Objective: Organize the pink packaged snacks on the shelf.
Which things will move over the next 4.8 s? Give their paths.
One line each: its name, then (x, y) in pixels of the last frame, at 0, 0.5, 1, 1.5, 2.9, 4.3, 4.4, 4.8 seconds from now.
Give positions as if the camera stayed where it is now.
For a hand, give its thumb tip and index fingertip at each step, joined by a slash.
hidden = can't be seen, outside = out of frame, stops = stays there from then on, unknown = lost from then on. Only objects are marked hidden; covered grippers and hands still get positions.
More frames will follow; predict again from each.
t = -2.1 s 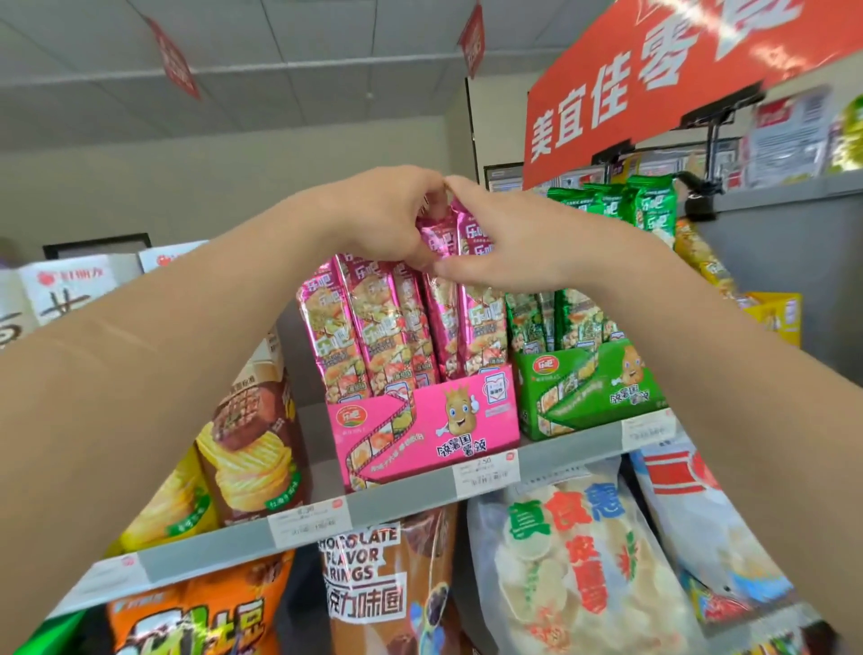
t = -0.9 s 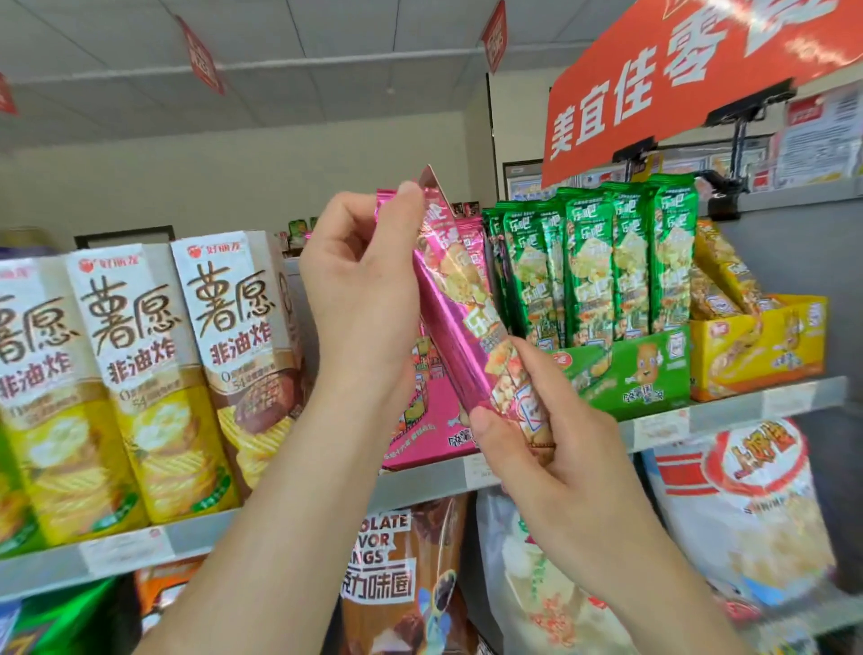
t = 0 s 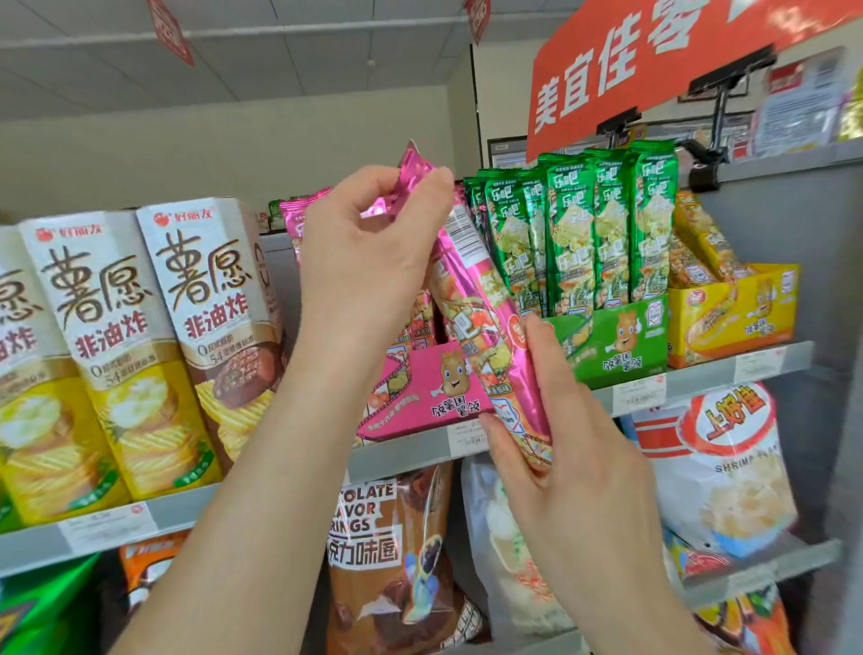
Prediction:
long pink snack packet: (483, 313) (481, 319) (490, 313) (469, 304) (450, 321) (466, 218) (467, 220) (485, 193)
left hand: (441, 169)/(453, 205) (468, 200)/(441, 197) (514, 278)/(476, 269) (487, 278)/(437, 263) (457, 250)/(460, 253) (474, 132)/(423, 80) (478, 140)/(427, 90) (438, 185)/(440, 185)
right hand: (478, 410)/(527, 309) (516, 419)/(502, 353) (517, 409)/(501, 386) (506, 424)/(487, 392) (453, 461)/(499, 409) (445, 180)/(423, 99) (433, 197)/(433, 58) (460, 172)/outside

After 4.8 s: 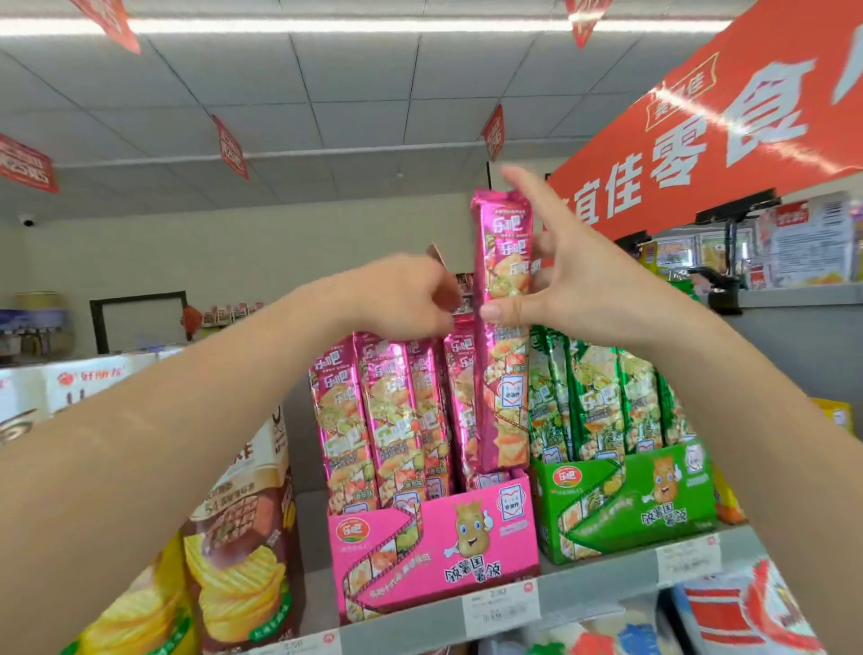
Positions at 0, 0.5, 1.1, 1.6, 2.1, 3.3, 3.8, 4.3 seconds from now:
long pink snack packet: (503, 335) (502, 343) (494, 413) (503, 418) (473, 365) stops
long pink snack packet: hidden hidden hidden (463, 406) (458, 373) (469, 429) (514, 568) outside
left hand: (456, 317)/(458, 314) (464, 353)/(441, 336) (451, 330)/(469, 331) (465, 339)/(462, 339) (467, 301)/(454, 306) (334, 294)/(392, 330) (403, 360)/(479, 362) (580, 462)/(582, 472)
right hand: (478, 315)/(492, 170) (477, 302)/(498, 235) (447, 333)/(465, 299) (470, 329)/(472, 321) (467, 333)/(473, 318) (544, 514)/(530, 441) (601, 649)/outside outside

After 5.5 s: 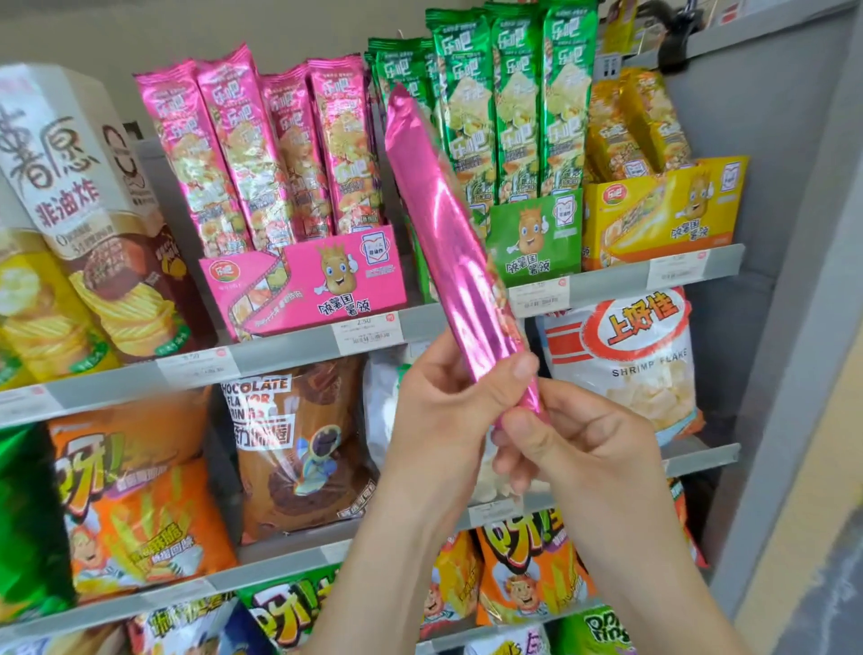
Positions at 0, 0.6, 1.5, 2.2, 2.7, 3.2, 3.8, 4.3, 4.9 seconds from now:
long pink snack packet: (461, 257) (438, 308) (439, 314) (423, 286) (359, 140) outside (286, 72) (318, 132) (365, 157)
left hand: (544, 364)/(523, 363) (474, 354)/(482, 326) (482, 358)/(478, 330) (459, 305)/(416, 249) (398, 195)/(393, 159) (357, 124)/(365, 77) (348, 124)/(370, 64) (330, 104)/(340, 78) (309, 93)/(314, 79)
right hand: (495, 421)/(487, 403) (519, 422)/(494, 406) (490, 455)/(508, 398) (454, 442)/(495, 401) (342, 83)/outside outside (285, 39)/outside (274, 48)/(305, 8) (321, 65)/(332, 78)

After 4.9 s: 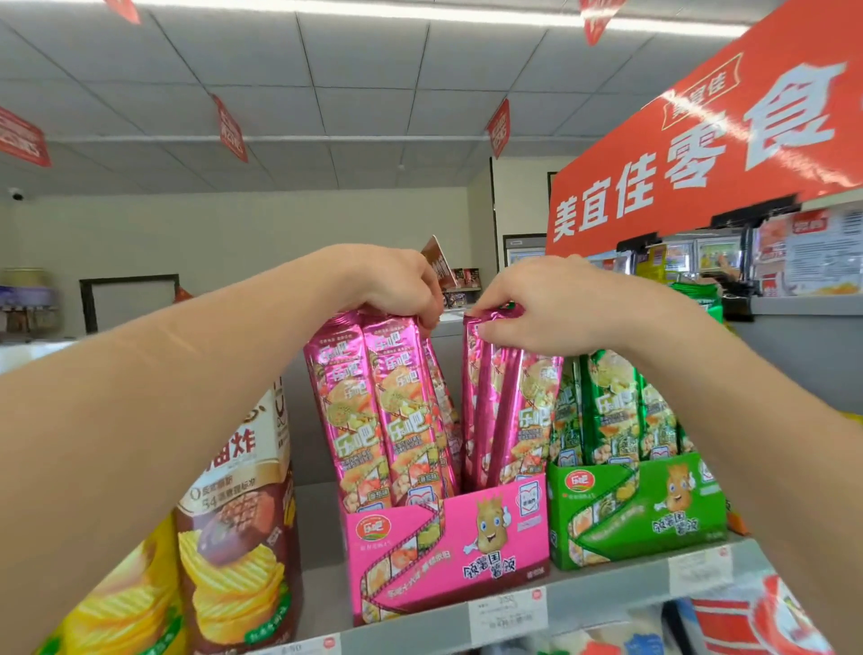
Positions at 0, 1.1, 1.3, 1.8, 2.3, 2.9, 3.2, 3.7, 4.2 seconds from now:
long pink snack packet: (529, 416) (545, 399) stops
long pink snack packet: hidden (440, 295) (413, 185) (459, 189) (583, 468) outside outside outside outside
left hand: (439, 329)/(441, 316) (432, 222)/(429, 228) (350, 76)/(342, 81) (304, 219)/(298, 221) (359, 380)/(417, 396) (568, 436)/(582, 459) (661, 479)/(513, 432) (761, 580)/(712, 550) (801, 629)/(625, 524)
right hand: (473, 320)/(469, 323) (470, 314)/(475, 322) (467, 305)/(455, 292) (598, 198)/(584, 189) (852, 509)/(729, 448) outside outside outside outside

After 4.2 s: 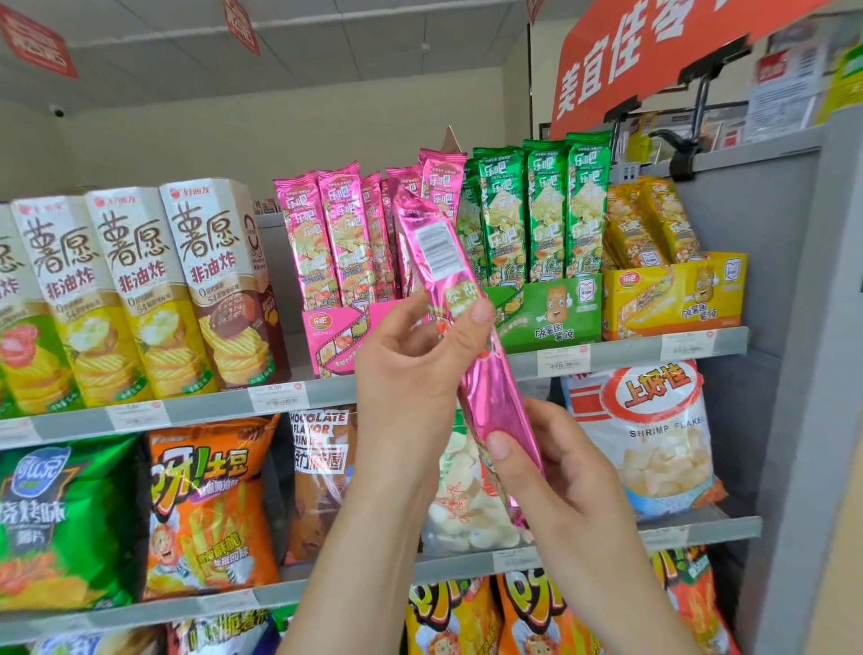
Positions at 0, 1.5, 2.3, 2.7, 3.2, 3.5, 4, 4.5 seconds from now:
long pink snack packet: (469, 351) (458, 342) (493, 325) (508, 320) (589, 405) (599, 336) (522, 235) (456, 44)
left hand: (496, 312)/(449, 289) (466, 338)/(484, 350) (563, 459)/(509, 336) (553, 471)/(517, 341) (563, 532)/(582, 491) (563, 490)/(545, 408) (507, 386)/(521, 357) (391, 170)/(393, 171)
right hand: (491, 448)/(483, 406) (503, 458)/(504, 464) (539, 453)/(543, 457) (553, 462)/(554, 466) (572, 402)/(547, 359) (531, 363)/(584, 317) (485, 213)/(577, 49) outside

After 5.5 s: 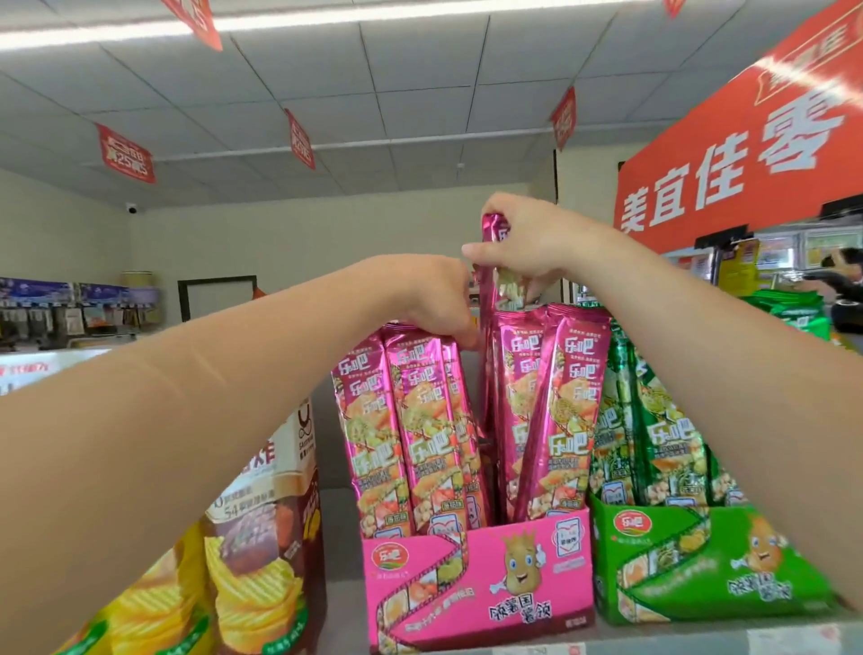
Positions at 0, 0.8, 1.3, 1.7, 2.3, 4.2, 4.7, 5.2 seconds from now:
long pink snack packet: (564, 421) (564, 421) (564, 421) (564, 421) (534, 449) hidden (538, 451) (538, 451)
long pink snack packet: hidden hidden hidden hidden hidden (398, 366) outside outside
left hand: (481, 341)/(452, 331) (488, 346)/(483, 347) (473, 337)/(482, 345) (484, 343)/(480, 350) (484, 328)/(475, 338) (188, 314)/(188, 323) (312, 526)/(308, 549) (429, 640)/outside
right hand: (460, 249)/(485, 229) (470, 272)/(512, 296) (508, 330)/(501, 301) (519, 384)/(534, 288) (496, 369)/(487, 286) (459, 467)/(451, 408) outside outside

